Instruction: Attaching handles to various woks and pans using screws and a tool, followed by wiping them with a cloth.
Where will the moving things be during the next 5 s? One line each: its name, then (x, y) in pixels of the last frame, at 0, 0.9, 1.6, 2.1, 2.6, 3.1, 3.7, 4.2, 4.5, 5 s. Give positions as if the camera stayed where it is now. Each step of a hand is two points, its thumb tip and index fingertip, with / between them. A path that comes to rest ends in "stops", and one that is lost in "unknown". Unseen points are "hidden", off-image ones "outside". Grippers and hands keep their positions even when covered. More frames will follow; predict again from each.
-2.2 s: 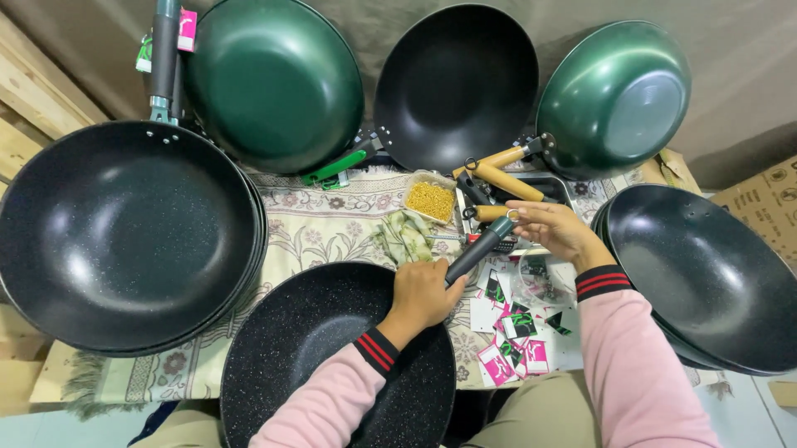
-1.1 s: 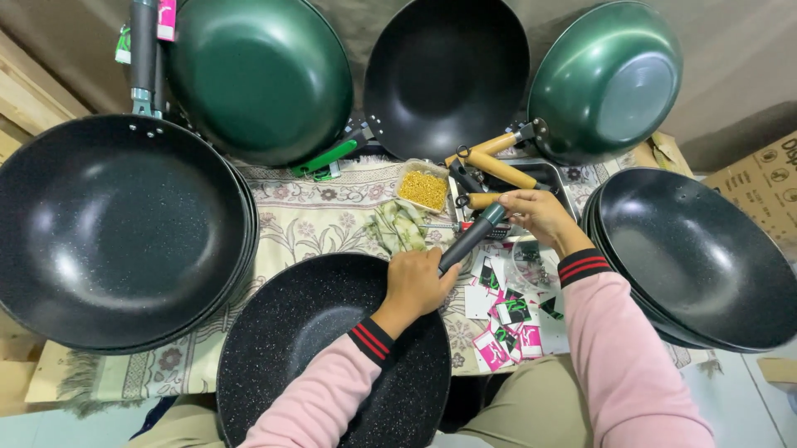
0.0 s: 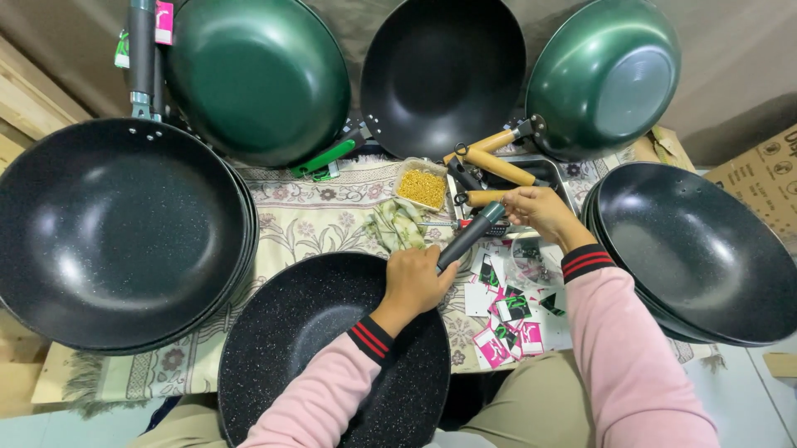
right hand: (506, 194)/(503, 197) (509, 203)/(498, 186) (501, 196)/(495, 189) (491, 194)/(489, 190) (506, 204)/(496, 189) (495, 194)/(495, 192) (494, 192)/(507, 211) (491, 194)/(503, 208) (508, 195)/(499, 189) (503, 195)/(488, 185)

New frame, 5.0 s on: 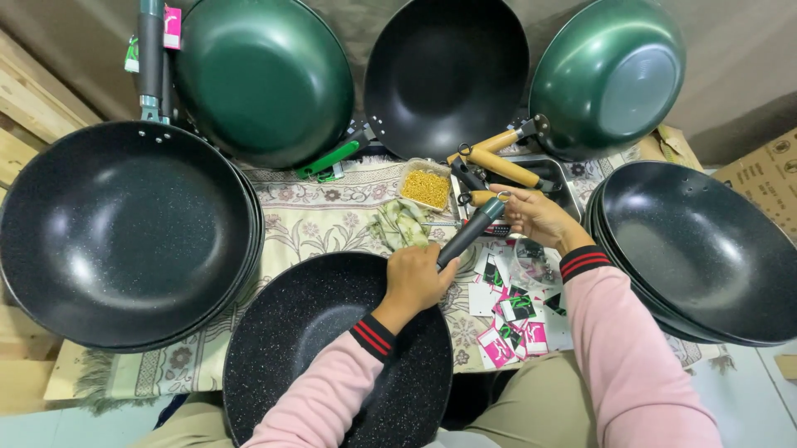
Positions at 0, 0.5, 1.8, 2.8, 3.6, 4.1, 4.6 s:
black speckled wok with grey-green handle: (337, 358) (338, 358) (338, 358) (347, 332) (347, 323) stops
metal hanging ring screw: (503, 198) (501, 198) (498, 196) (512, 188) (519, 186) stops
small gold safety pin: hidden hidden hidden hidden hidden (439, 180) (468, 205)
left hand: (457, 262)/(434, 260) (456, 261)/(433, 261) (455, 259)/(436, 256) (465, 247)/(444, 240) (417, 192)/(414, 192) (432, 192)/(436, 184) (433, 206)/(433, 212)
right hand: (506, 194)/(491, 185) (503, 192)/(492, 188) (498, 188)/(492, 195) (505, 181)/(511, 189) (429, 184)/(433, 186) (439, 178)/(442, 177) (474, 207)/(472, 209)

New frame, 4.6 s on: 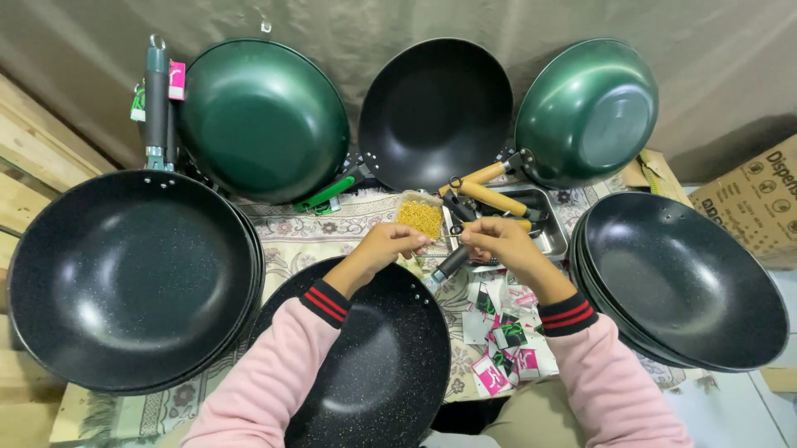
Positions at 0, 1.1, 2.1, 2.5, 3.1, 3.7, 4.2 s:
small gold safety pin: (458, 236) (481, 251) (488, 234) (489, 240) (490, 239) (486, 233) (433, 241)
pink and white paper tag: hidden hidden hidden hidden (499, 325) (481, 298) (421, 264)
left hand: (425, 239)/(426, 243) (482, 254)/(473, 258) (487, 339)/(483, 339) (478, 334)/(478, 330) (481, 327)/(484, 319) (476, 296)/(471, 296) (402, 272)/(401, 252)
right hand: (464, 239)/(463, 240) (485, 261)/(478, 256) (502, 233)/(494, 232) (501, 237)/(495, 235) (498, 238)/(494, 237) (491, 234)/(489, 232) (443, 241)/(436, 239)

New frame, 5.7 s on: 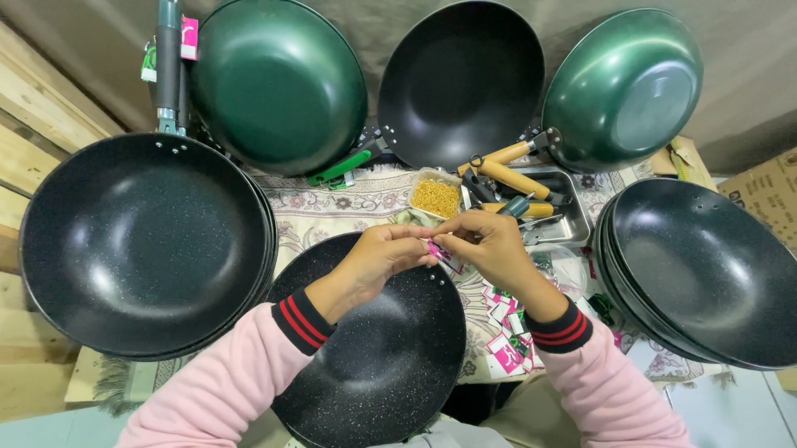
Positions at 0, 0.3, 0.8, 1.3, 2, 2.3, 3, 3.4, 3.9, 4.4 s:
small gold safety pin: (433, 234) (433, 234) (431, 234) (433, 234) (429, 235) (433, 237) (439, 231) (442, 229) (461, 238) (517, 220)
pink and white paper tag: (442, 254) (444, 253) (443, 256) (443, 257) (430, 248) (430, 251) (435, 250) (442, 241) (461, 251) (512, 238)
left hand: (429, 247)/(434, 230) (425, 247)/(432, 233) (428, 238)/(431, 239) (435, 237)/(438, 239) (421, 239)/(421, 241) (418, 237)/(419, 240) (408, 224)/(408, 228) (405, 222)/(405, 227) (446, 242)/(446, 245) (516, 216)/(517, 225)
right hand: (440, 240)/(435, 231) (441, 239)/(438, 229) (439, 238)/(436, 227) (439, 236)/(437, 226) (439, 241)/(437, 233) (440, 244)/(436, 236) (448, 239)/(445, 231) (455, 237)/(451, 224) (472, 243)/(470, 226) (520, 227)/(519, 221)

